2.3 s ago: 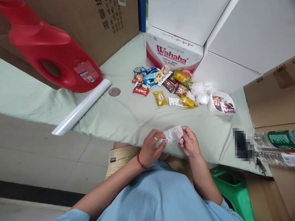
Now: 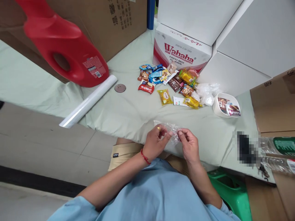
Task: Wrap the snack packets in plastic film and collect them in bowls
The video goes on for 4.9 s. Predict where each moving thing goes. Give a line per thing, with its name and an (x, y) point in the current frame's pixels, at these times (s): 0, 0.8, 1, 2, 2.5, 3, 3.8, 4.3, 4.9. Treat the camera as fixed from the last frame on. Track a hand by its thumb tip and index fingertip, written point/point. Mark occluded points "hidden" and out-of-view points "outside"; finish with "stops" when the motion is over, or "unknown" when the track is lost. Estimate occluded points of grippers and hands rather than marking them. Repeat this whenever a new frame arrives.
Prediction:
clear plastic film sheet: (171, 131) (174, 124) (174, 125) (174, 127) (171, 124) (163, 122) (168, 134) (175, 133) (164, 126)
left hand: (171, 132)/(166, 135) (154, 121)/(149, 124) (152, 118)/(147, 121) (159, 126)/(154, 129) (158, 128)/(155, 130) (145, 127)/(140, 129) (154, 127)/(148, 140) (172, 135)/(167, 137) (146, 115)/(143, 118)
right hand: (179, 132)/(177, 132) (196, 127)/(197, 128) (197, 128)/(198, 129) (199, 129)/(199, 130) (197, 135)/(193, 132) (182, 124)/(180, 124) (186, 130)/(183, 133) (169, 151)/(164, 149) (190, 132)/(187, 135)

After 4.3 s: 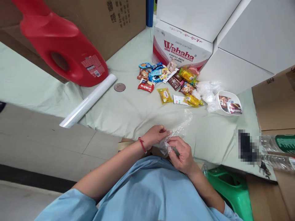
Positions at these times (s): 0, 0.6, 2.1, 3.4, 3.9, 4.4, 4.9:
clear plastic film sheet: (176, 132) (164, 124) (170, 125) (168, 123) (163, 122) stops
left hand: (173, 134)/(168, 136) (147, 114)/(143, 117) (150, 108)/(152, 114) (147, 110)/(146, 106) (148, 120)/(150, 109) (142, 121)/(144, 111) (148, 127)/(151, 114)
right hand: (169, 150)/(165, 148) (191, 131)/(187, 133) (192, 130)/(197, 124) (192, 109)/(190, 107) (188, 154)/(182, 143) (174, 147)/(165, 142) (178, 147)/(173, 139)

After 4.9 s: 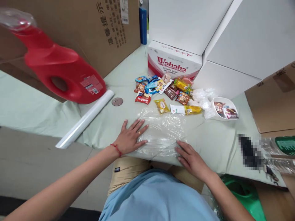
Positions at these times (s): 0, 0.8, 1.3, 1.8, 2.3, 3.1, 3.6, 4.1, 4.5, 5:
clear plastic film sheet: (162, 132) (161, 136) (161, 136) (161, 136) (163, 136) (159, 126) (157, 123) (154, 124) (157, 133) (155, 133)
yellow snack packet: (162, 106) (165, 103) (159, 125) (159, 127) (161, 130) (161, 130) (161, 130) (163, 131) (158, 132) (158, 131)
left hand: (147, 139)/(149, 126) (147, 144)/(150, 128) (148, 144)/(150, 127) (148, 145)/(148, 125) (141, 139)/(144, 126) (139, 133)/(141, 134) (145, 134)/(150, 125) (160, 133)/(163, 127) (158, 135)/(162, 134) (131, 120)/(132, 121)
right hand: (179, 159)/(173, 151) (166, 100)/(170, 103) (163, 130)/(165, 131) (163, 133)/(163, 133) (176, 158)/(173, 151) (178, 127)/(177, 128) (170, 111)/(168, 106) (161, 115)/(160, 115) (165, 134)/(158, 128) (162, 135)/(154, 131)

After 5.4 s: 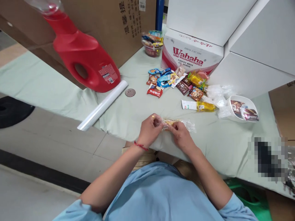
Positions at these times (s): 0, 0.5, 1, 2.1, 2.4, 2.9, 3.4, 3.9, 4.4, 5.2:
clear plastic film sheet: (171, 125) (177, 124) (163, 118) (243, 105) (243, 103) (245, 105) stops
yellow snack packet: (170, 125) (173, 124) (163, 118) (243, 105) (243, 103) (245, 105) stops
clear plastic film sheet: (224, 112) (224, 112) (224, 112) (224, 112) (224, 112) (214, 118) (176, 141) (174, 138) (175, 142) (179, 145)
left hand: (162, 123)/(161, 123) (171, 134)/(177, 125) (161, 135)/(168, 131) (151, 129)/(154, 127) (151, 129)/(154, 127) (152, 132)/(156, 130) (175, 137)/(169, 136) (167, 131)/(163, 135) (170, 134)/(167, 138) (170, 138)/(171, 132)
right hand: (173, 131)/(164, 125) (190, 125)/(191, 123) (159, 119)/(162, 119) (249, 102)/(250, 103) (256, 101)/(257, 100) (209, 121)/(206, 127) (188, 146)/(189, 152) (188, 145)/(188, 150) (183, 138)/(181, 137) (192, 137)/(193, 139)

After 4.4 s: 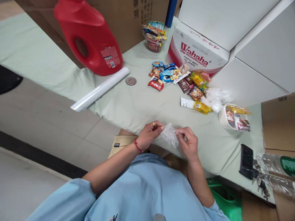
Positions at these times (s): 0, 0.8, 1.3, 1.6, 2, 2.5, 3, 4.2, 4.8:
clear plastic film sheet: (170, 134) (172, 138) (170, 145) (170, 142) (171, 141) (169, 127) (169, 129) (170, 126) (165, 134)
left hand: (165, 127)/(161, 130) (164, 132)/(166, 126) (168, 132)/(170, 132) (163, 128)/(165, 128) (170, 132)/(169, 132) (155, 115)/(151, 118) (151, 116)/(152, 118) (162, 110)/(163, 113) (163, 120)/(164, 123)
right hand: (177, 133)/(175, 132) (185, 133)/(186, 135) (178, 138)/(177, 131) (180, 132)/(178, 133) (180, 132)/(178, 132) (192, 131)/(189, 131) (200, 133)/(198, 132) (197, 136)/(194, 133) (184, 124)/(183, 120)

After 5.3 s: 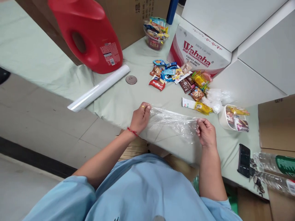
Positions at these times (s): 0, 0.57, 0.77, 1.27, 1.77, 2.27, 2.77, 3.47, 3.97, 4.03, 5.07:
clear plastic film sheet: (174, 124) (176, 124) (176, 124) (170, 128) (171, 125) (173, 130) (168, 132) (165, 132) (162, 133) (161, 132) (163, 122)
left hand: (150, 106)/(150, 110) (167, 124)/(166, 110) (162, 119)/(164, 116) (146, 145)/(151, 141) (148, 127)/(147, 124) (144, 125)/(145, 116) (144, 125)/(147, 116) (143, 125)/(148, 116) (143, 125)/(147, 116) (143, 126)/(147, 116) (138, 129)/(140, 123)

